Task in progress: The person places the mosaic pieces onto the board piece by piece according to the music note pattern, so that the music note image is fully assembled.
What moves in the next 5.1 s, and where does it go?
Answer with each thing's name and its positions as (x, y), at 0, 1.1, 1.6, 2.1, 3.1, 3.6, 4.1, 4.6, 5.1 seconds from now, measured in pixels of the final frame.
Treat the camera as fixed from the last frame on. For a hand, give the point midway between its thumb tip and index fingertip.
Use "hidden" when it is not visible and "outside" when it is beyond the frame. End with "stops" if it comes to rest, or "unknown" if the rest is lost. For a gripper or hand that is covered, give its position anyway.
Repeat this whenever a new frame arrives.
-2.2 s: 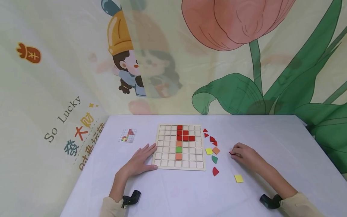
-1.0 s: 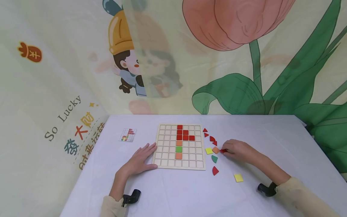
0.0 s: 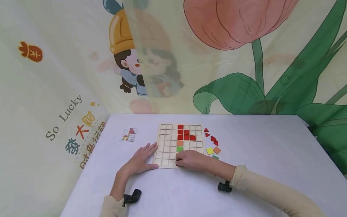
red triangle tile: (216, 143) (216, 143) (216, 143) (216, 144) (193, 128) (186, 127) stops
right hand: (177, 167) (198, 181) (215, 162) (217, 149) (192, 133) (184, 129) (184, 129) (204, 132) (208, 133)

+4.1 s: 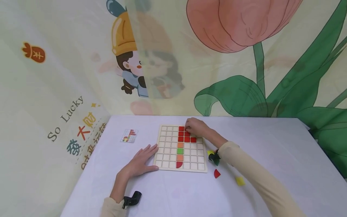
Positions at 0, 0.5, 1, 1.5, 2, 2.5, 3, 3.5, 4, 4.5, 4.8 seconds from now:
red triangle tile: (207, 132) (207, 132) (207, 132) (206, 131) (203, 129) (193, 134) stops
right hand: (185, 130) (205, 134) (208, 135) (205, 134) (199, 132) (191, 136) (191, 136) (207, 140) (208, 140) (204, 138) (205, 138)

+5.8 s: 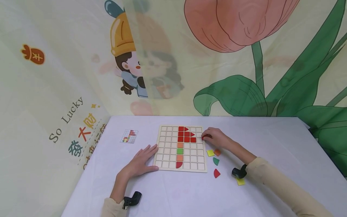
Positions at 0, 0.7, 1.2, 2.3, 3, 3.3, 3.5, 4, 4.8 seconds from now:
yellow square tile: (241, 181) (241, 181) (241, 181) (241, 181) (241, 181) (241, 181) (241, 181) (241, 181) (208, 167)
right hand: (202, 140) (197, 142) (196, 143) (224, 162) (238, 178) (237, 179) (238, 181) (237, 178) (206, 171)

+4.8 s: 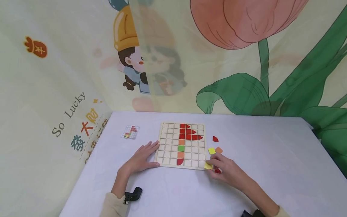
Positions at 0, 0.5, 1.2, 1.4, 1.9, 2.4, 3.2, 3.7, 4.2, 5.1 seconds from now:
yellow square tile: (209, 166) (173, 161) stops
yellow square tile: (212, 151) (212, 151) (212, 151) (212, 151) (212, 151) (211, 151) (182, 155) (173, 155) stops
right hand: (207, 170) (173, 164) (171, 166) (176, 164) (211, 154) (211, 155) (181, 160) (172, 159) (172, 160) (211, 173)

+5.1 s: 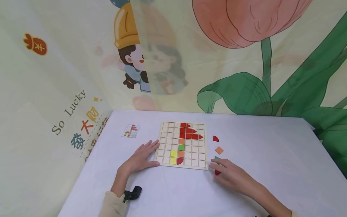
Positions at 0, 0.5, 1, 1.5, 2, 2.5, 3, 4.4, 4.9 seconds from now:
red quarter-circle tile: (217, 172) (217, 172) (217, 173) (217, 174) (215, 175) (195, 162) (175, 146) stops
right hand: (211, 173) (222, 177) (218, 177) (220, 180) (217, 178) (193, 166) (173, 150) (217, 142) (214, 140)

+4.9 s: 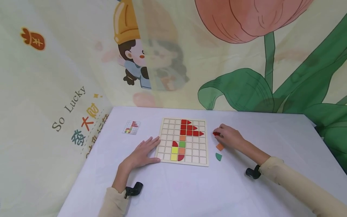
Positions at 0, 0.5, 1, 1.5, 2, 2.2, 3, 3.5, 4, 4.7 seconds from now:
red quarter-circle tile: (216, 134) (216, 134) (193, 136) (169, 143) stops
right hand: (214, 137) (215, 136) (191, 139) (168, 147) (169, 148) (169, 148) (202, 156) (224, 158) (221, 151) (218, 154)

